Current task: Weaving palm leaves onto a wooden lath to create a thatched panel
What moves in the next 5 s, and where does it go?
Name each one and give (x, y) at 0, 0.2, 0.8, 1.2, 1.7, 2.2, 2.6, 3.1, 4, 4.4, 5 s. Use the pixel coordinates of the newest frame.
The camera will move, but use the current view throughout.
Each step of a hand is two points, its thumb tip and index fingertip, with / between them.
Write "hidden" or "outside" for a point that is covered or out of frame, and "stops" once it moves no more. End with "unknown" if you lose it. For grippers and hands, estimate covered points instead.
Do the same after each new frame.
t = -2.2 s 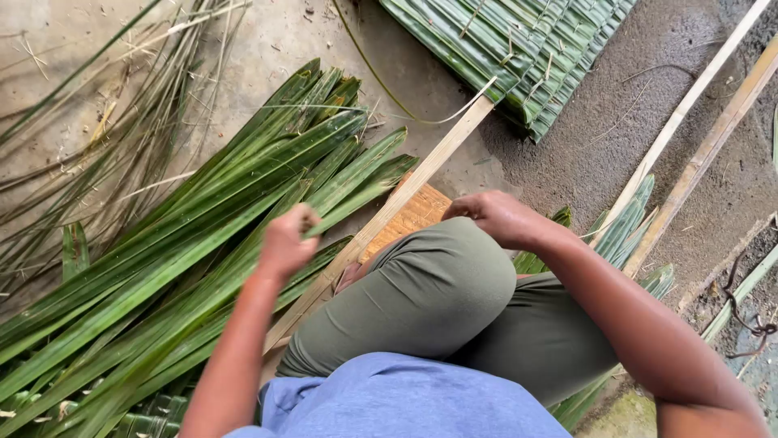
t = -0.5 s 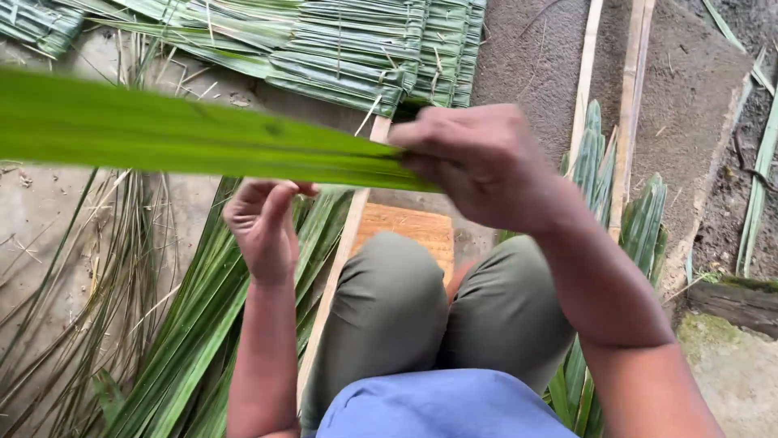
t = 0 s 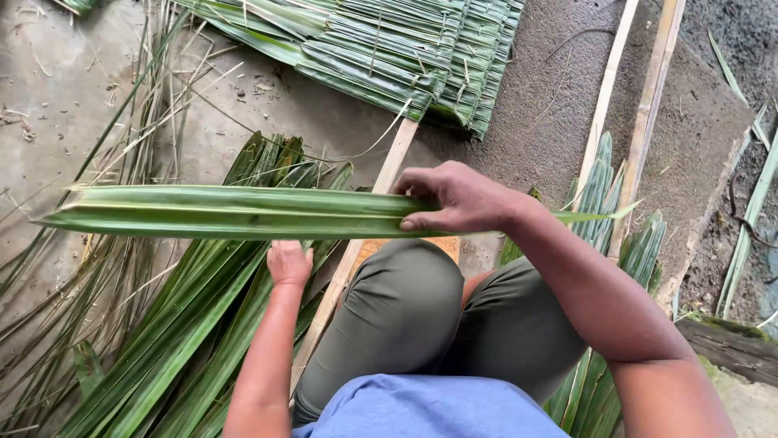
long green palm leaf: (340, 215) (359, 216) (333, 191) (347, 226) (452, 208) (437, 210) (436, 210) (442, 209) (443, 209) (444, 209) (460, 175)
long green palm leaf: hidden (294, 182) (182, 176) (474, 204) (419, 216) (429, 222) (428, 221) (434, 220) (435, 221) (435, 221) (453, 183)
left hand: (311, 252)/(297, 246) (260, 227)/(254, 230) (175, 173)/(167, 173) (276, 202)/(282, 186) (330, 198)/(330, 198) (363, 188)/(356, 177) (366, 187)/(359, 177) (373, 172)/(368, 172) (376, 166)/(370, 171) (374, 166)/(368, 171) (377, 135)/(366, 145)
right hand: (401, 223)/(396, 201) (385, 225)/(376, 211) (343, 203)/(353, 188) (366, 230)/(362, 220) (412, 196)/(418, 184) (397, 189)/(400, 181) (397, 184)/(401, 177) (397, 182)/(400, 173) (397, 185)/(400, 179) (395, 188)/(399, 181) (415, 146)/(425, 145)

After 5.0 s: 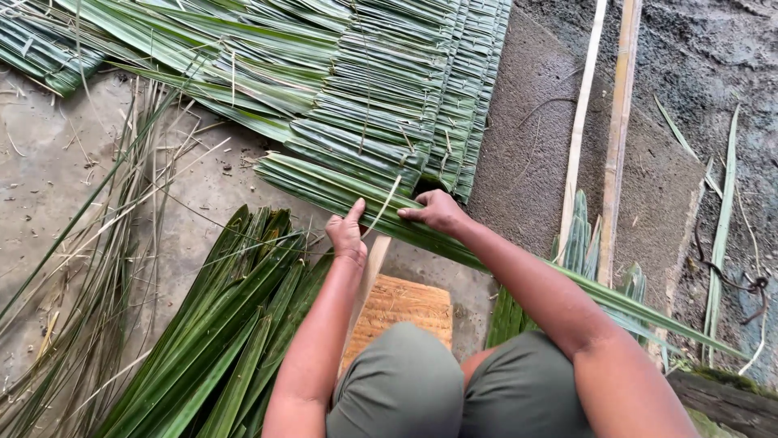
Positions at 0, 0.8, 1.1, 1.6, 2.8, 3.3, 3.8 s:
left hand: (361, 202)/(350, 211) (384, 199)/(373, 203) (382, 198)/(370, 201) (384, 200)/(373, 206) (391, 207)/(377, 203) (389, 209)/(376, 205) (384, 206)/(372, 204)

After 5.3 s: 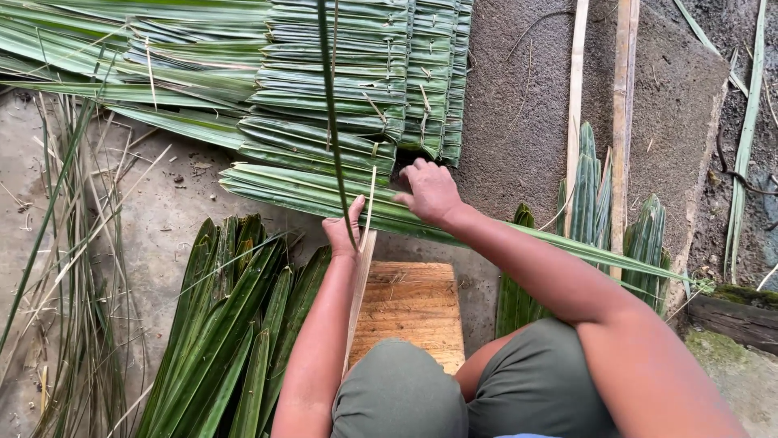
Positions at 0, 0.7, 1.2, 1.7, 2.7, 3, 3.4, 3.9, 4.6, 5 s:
long green palm leaf: (419, 223) (448, 216) (445, 218) (447, 217) (214, 174) (231, 179) (226, 177) (236, 181) (234, 184) (232, 189)
long green palm leaf: (417, 231) (445, 223) (444, 223) (447, 223) (214, 212) (230, 210) (224, 210) (235, 209) (234, 213) (233, 216)
left hand: (366, 201)/(354, 201) (370, 199)/(357, 197) (368, 196)/(358, 194) (374, 197)/(360, 197) (252, 206)/(233, 217) (359, 195)/(356, 204) (368, 189)/(350, 190) (361, 188)/(352, 192) (367, 195)/(350, 197) (361, 201)/(360, 208)
right hand: (395, 199)/(402, 177) (392, 211)/(400, 199) (376, 199)/(387, 204) (369, 198)/(378, 199) (368, 198)/(374, 195) (367, 198)/(373, 196) (369, 199)/(372, 195) (364, 197)/(369, 193) (383, 206)/(387, 202) (358, 210)/(348, 190)

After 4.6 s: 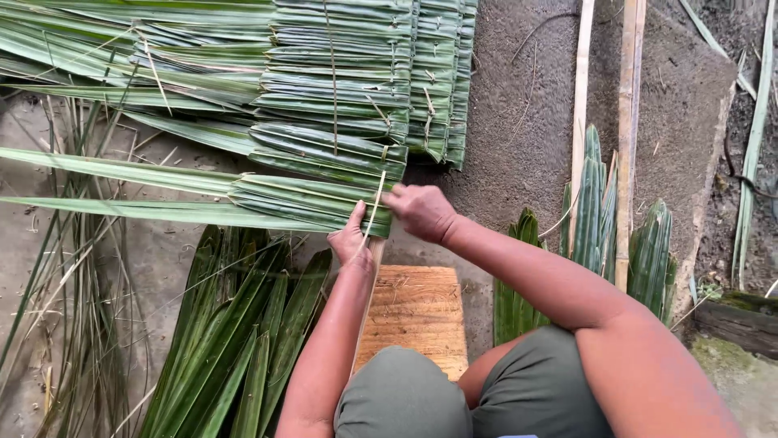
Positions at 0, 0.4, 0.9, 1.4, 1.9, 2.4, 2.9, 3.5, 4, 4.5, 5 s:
long green palm leaf: (237, 186) (236, 191) (235, 192) (239, 192) (247, 188) (251, 172) (246, 173) (255, 174) (261, 176) (262, 170) (259, 179)
long green palm leaf: (237, 215) (236, 218) (236, 220) (239, 220) (246, 211) (249, 194) (243, 198) (252, 194) (257, 197) (255, 195) (251, 203)
wooden lath with thatched leaf panel: (334, 91) (334, 91) (334, 91) (334, 91) (336, 96) (337, 84) (338, 86) (341, 82) (350, 57) (350, 72) (344, 74)
left hand: (371, 198)/(354, 199) (365, 204)/(364, 211) (374, 202)/(358, 204) (367, 201)/(356, 206) (367, 195)/(366, 205) (375, 182)/(377, 192) (371, 188)/(367, 193) (369, 181)/(368, 188) (366, 183)/(366, 191) (366, 183)/(367, 193) (372, 189)/(373, 201)
right hand: (387, 209)/(391, 204) (362, 213)/(352, 193) (412, 226)/(392, 197) (406, 226)/(406, 226) (385, 209)/(384, 224) (395, 193)/(392, 208) (408, 144)/(410, 129) (410, 170)/(398, 165) (406, 176)/(400, 159) (401, 197)/(397, 199) (399, 189)/(392, 204)

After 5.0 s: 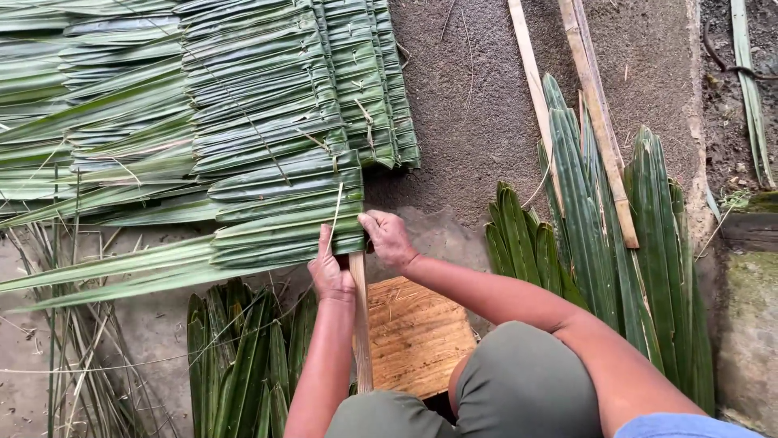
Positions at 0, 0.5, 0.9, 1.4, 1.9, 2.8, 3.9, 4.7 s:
long green palm leaf: (216, 246) (220, 245) (218, 243) (220, 242) (216, 233) (195, 228) (207, 230) (205, 228)
long green palm leaf: (216, 271) (221, 271) (218, 268) (221, 266) (215, 246) (198, 244) (209, 245) (207, 242)
wooden lath with thatched leaf panel: (261, 122) (263, 128) (263, 126) (262, 126) (261, 122) (242, 128) (247, 120) (247, 122)
left hand: (329, 221)/(337, 231) (330, 225)/(338, 237) (330, 224)/(339, 242) (337, 220)/(334, 240) (332, 220)/(332, 235) (325, 192)/(317, 197) (322, 192)/(329, 198) (330, 184)/(329, 196)
right hand: (363, 208)/(361, 225) (363, 202)/(360, 220) (350, 256)/(359, 253) (360, 238)/(362, 229) (334, 206)/(339, 196) (334, 199)/(343, 189) (339, 192)/(345, 188) (341, 197)/(347, 195)

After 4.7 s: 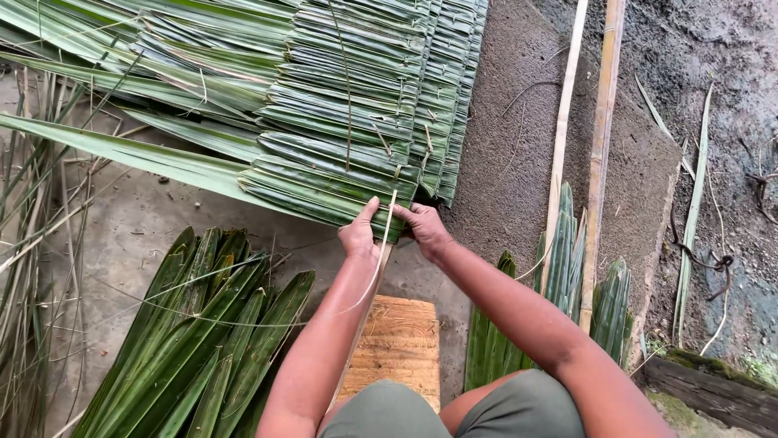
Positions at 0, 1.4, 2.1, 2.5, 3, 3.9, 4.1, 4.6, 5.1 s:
long green palm leaf: (249, 176) (246, 174) (239, 173) (240, 164) (239, 166) (244, 172) (238, 175) (240, 172) (244, 172)
wooden lath with thatched leaf panel: (343, 103) (351, 87) (349, 86) (348, 75) (355, 77) (363, 84) (360, 87) stops
thin flexible stitching strip: (280, 325) (340, 346) (340, 330) (324, 320) (279, 273) (275, 336) (247, 318) (266, 326) (271, 337)
left hand: (390, 191)/(376, 201) (376, 194)/(363, 202) (380, 189)/(363, 193) (377, 191)/(366, 198) (383, 193)/(368, 203) (375, 199)/(362, 207) (372, 203)/(358, 208) (378, 203)/(364, 206) (381, 204)/(363, 206)
right hand: (387, 207)/(389, 207) (404, 195)/(410, 189) (386, 197)/(393, 195) (385, 198)/(393, 194) (384, 202)/(390, 202) (388, 209)/(379, 205) (381, 236)/(385, 241) (380, 219)/(382, 215) (378, 220)/(382, 218)

